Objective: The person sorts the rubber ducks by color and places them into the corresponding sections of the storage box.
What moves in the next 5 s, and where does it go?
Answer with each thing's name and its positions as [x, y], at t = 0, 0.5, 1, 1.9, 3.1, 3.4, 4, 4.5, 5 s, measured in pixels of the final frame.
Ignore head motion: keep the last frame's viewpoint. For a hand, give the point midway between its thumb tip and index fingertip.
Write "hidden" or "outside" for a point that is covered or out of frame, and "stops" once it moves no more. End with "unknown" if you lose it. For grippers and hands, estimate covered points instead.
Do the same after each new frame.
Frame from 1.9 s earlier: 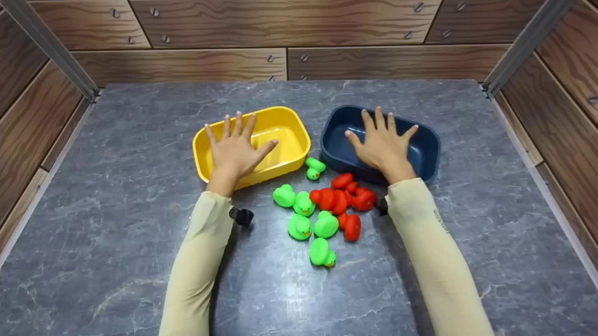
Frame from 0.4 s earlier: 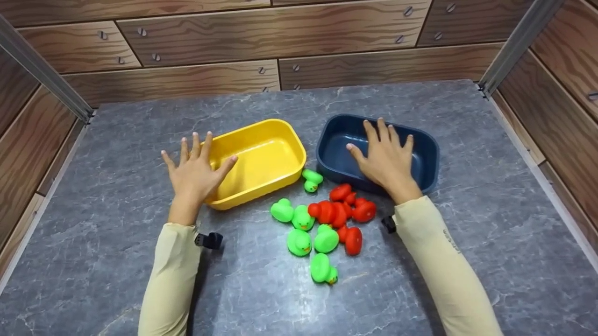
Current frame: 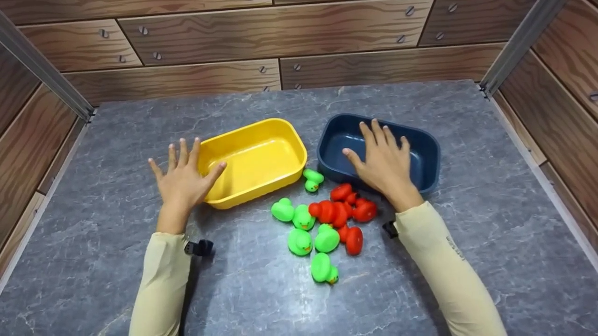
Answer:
green rubber duck: [323, 268] [323, 268] [323, 268] [323, 268] [322, 269] [322, 268] [316, 235] [304, 192] [271, 156]
left hand: [222, 156] [201, 163] [202, 168] [206, 172] [209, 174] stops

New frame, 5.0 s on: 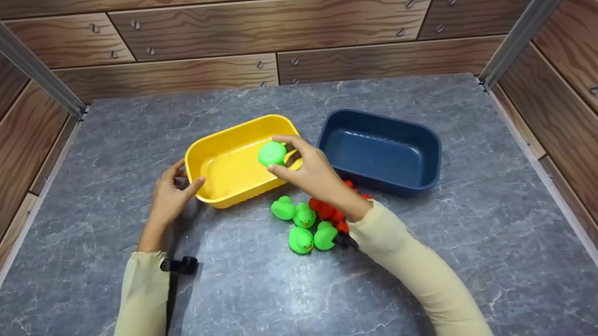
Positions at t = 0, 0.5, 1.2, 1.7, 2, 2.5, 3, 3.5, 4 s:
green rubber duck: [272, 155] [269, 136] [271, 134] [278, 150] stops
right hand: [281, 160] [278, 139] [277, 137] [279, 137] [282, 143] [300, 168] [321, 194] [333, 217] [334, 230]

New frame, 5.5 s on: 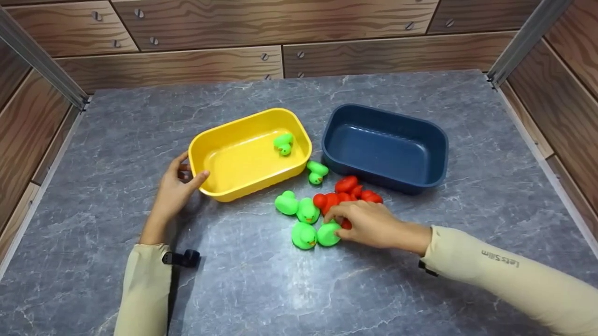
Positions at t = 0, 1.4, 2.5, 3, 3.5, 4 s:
green rubber duck: [328, 233] [326, 175] [283, 140] [259, 135] [245, 135] [242, 146]
right hand: [340, 230] [340, 175] [302, 141] [278, 137] [266, 136] [266, 139]

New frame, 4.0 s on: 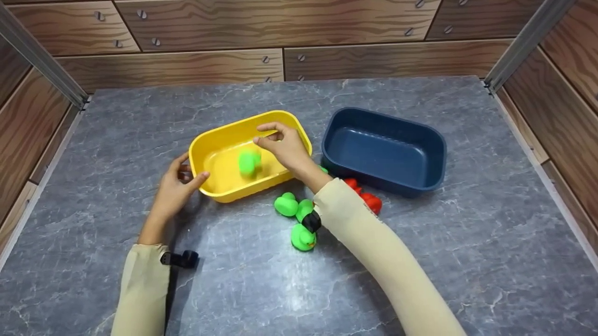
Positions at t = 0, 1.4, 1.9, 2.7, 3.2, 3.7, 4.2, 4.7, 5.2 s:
green rubber duck: [304, 237] [304, 237] [304, 237] [304, 237] [303, 237] [302, 238] [303, 239] [304, 229] [306, 207]
right hand: [266, 141] [303, 191] [315, 219] [313, 239] [310, 241] [312, 241] [313, 240] [313, 232] [312, 210]

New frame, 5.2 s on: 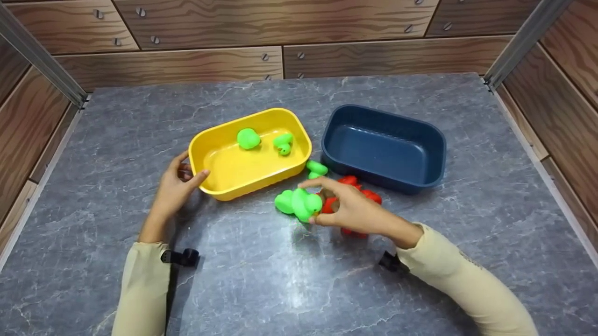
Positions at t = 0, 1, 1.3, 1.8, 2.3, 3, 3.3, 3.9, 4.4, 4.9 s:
green rubber duck: [306, 204] [273, 148] [262, 146] [261, 141] [268, 148] [279, 158] stops
right hand: [312, 207] [281, 154] [271, 151] [272, 146] [278, 152] [291, 173] [295, 182] [294, 196] [293, 200] [292, 203]

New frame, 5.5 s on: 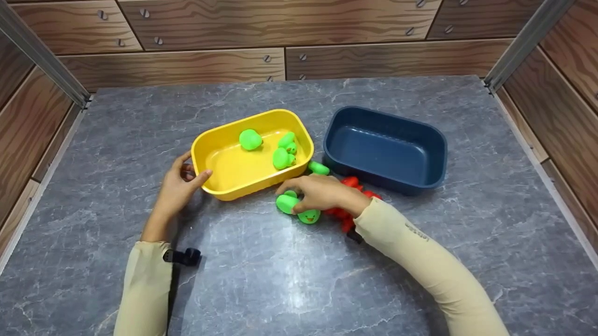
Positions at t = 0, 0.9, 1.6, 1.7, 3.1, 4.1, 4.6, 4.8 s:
green rubber duck: [287, 203] [286, 197] [284, 174] [283, 173] [266, 140] [264, 137] [258, 162] [258, 162]
right hand: [294, 207] [294, 201] [295, 177] [294, 175] [279, 142] [274, 139] [276, 135] [284, 138]

